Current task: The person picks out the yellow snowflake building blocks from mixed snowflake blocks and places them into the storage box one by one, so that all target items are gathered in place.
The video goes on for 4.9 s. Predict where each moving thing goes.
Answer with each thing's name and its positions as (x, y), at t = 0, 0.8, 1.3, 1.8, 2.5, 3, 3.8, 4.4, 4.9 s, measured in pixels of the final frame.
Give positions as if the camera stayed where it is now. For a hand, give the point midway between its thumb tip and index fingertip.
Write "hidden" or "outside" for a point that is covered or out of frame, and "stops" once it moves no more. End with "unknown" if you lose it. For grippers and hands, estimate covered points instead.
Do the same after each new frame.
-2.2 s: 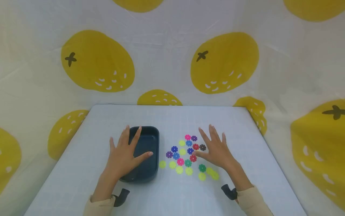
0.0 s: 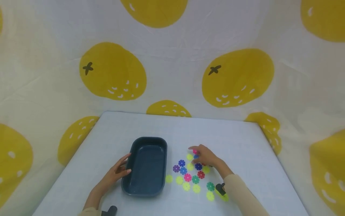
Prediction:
yellow snowflake block: (190, 157) (190, 157) (190, 157) (191, 157) (190, 150) (180, 145) (155, 139) (143, 143) (141, 146)
right hand: (190, 157) (188, 158) (190, 159) (189, 160) (190, 152) (179, 146) (154, 139) (142, 144) (144, 146)

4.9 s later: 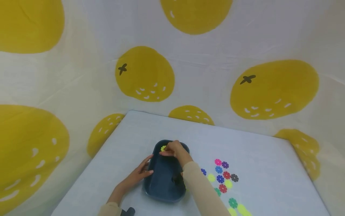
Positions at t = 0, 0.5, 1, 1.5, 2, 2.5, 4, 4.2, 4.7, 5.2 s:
right hand: (166, 149) (165, 152) (164, 153) (171, 151) (168, 152) (169, 150) (191, 186) (190, 188) (188, 190) (189, 191)

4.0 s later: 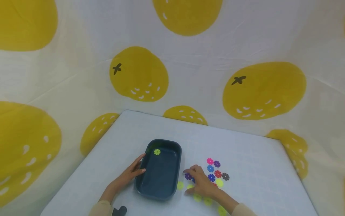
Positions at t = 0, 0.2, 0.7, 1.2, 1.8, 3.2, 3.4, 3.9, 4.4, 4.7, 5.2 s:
yellow snowflake block: (180, 185) (180, 185) (180, 185) (181, 186) (184, 186) (187, 175) (187, 173) (187, 172) (182, 170) (178, 169) (170, 164)
right hand: (182, 184) (182, 186) (179, 188) (180, 189) (181, 190) (186, 176) (187, 174) (186, 173) (181, 170) (177, 169) (169, 164)

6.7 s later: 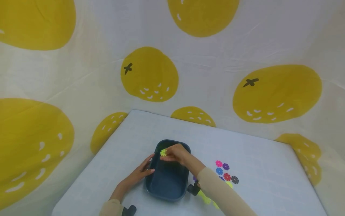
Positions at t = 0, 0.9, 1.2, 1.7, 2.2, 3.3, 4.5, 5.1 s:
right hand: (163, 154) (161, 151) (161, 153) (163, 158) (165, 159) (168, 150) (216, 166) (213, 177)

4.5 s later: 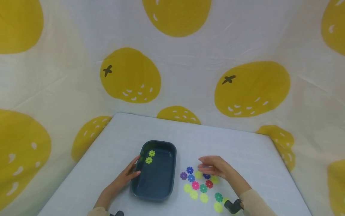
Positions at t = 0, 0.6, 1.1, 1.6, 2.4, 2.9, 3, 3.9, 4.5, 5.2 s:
yellow snowflake block: (198, 175) (198, 175) (198, 175) (198, 175) (200, 176) (198, 171) (195, 170) (161, 160) (147, 161) (147, 164)
right hand: (200, 162) (198, 173) (197, 176) (197, 178) (198, 179) (196, 171) (193, 171) (158, 161) (145, 163) (146, 165)

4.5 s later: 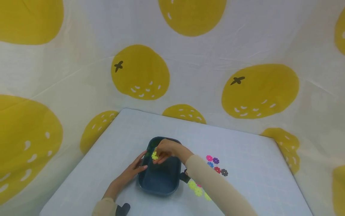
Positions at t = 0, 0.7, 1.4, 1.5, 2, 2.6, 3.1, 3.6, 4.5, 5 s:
yellow snowflake block: (155, 156) (154, 159) (152, 164) stops
right hand: (153, 158) (153, 160) (157, 161) (157, 161) (158, 155) (200, 154) (221, 175) (221, 180) stops

